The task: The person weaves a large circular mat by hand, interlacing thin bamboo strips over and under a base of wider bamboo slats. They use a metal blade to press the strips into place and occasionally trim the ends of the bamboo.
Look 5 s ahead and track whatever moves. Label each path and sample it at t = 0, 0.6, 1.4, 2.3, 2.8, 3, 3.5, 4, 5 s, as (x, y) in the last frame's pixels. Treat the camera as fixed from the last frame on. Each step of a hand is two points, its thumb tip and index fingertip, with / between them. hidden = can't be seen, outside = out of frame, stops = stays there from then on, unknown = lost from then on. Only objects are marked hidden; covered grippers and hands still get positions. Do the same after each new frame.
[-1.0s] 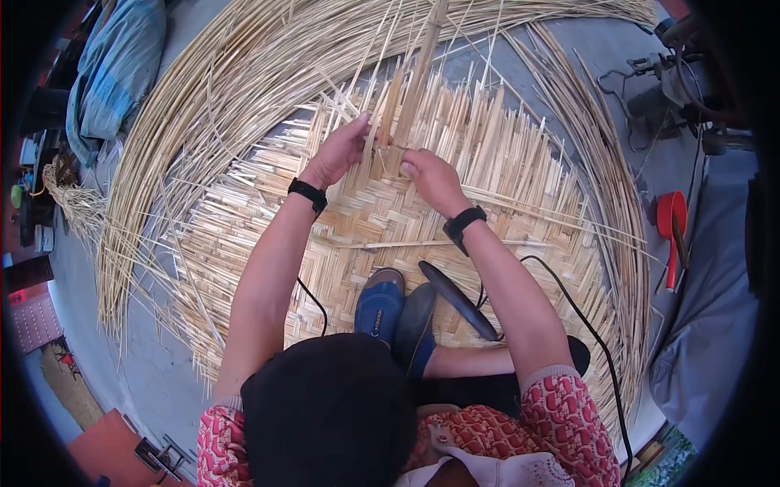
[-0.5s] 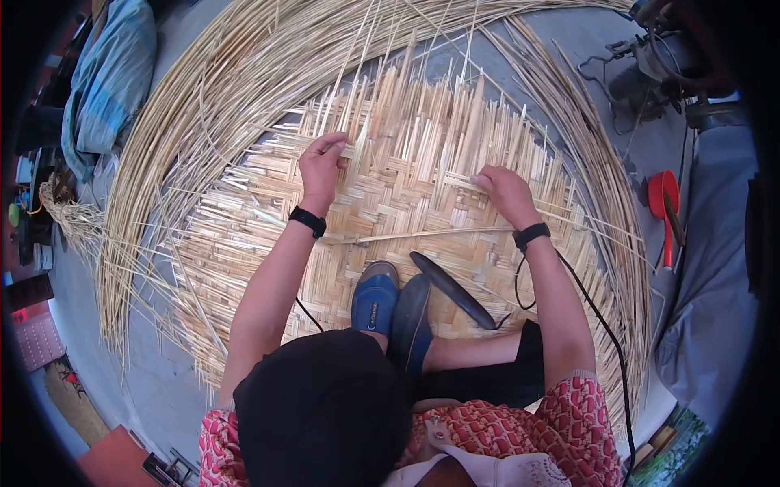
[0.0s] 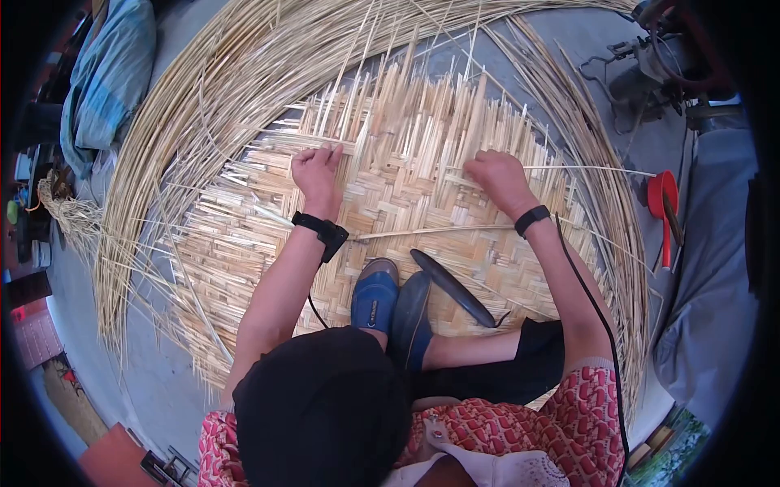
bunch of thin bamboo weaving strips: (456, 178) (450, 173) (454, 174) (451, 177) (452, 176) (452, 175) (457, 178) (449, 184) (404, 168)
left hand: (324, 142)/(317, 142) (339, 133)/(337, 130) (341, 137)/(341, 133) (342, 134)/(340, 129) (321, 127)/(319, 132) (323, 129)/(317, 136) (336, 136)/(329, 134) (319, 141)/(312, 131) (331, 132)/(333, 122)
right hand: (475, 174)/(478, 174) (466, 168)/(471, 165) (471, 182)/(478, 181) (464, 180)/(468, 178) (466, 176)/(470, 180) (471, 178)/(476, 179) (479, 183)/(484, 182) (459, 193)/(467, 188) (343, 151)/(346, 149)

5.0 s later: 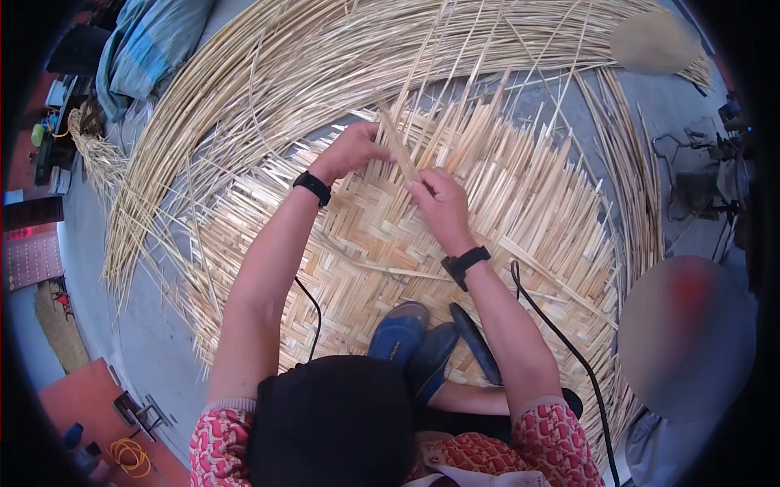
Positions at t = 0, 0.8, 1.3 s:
bunch of thin bamboo weaving strips: (469, 226) (461, 227) (480, 239)
left hand: (398, 159)/(401, 146) (353, 151)/(361, 139) (319, 145)/(303, 126)
right hand: (408, 189)/(411, 187) (454, 223)/(465, 199) (444, 249)/(456, 218)

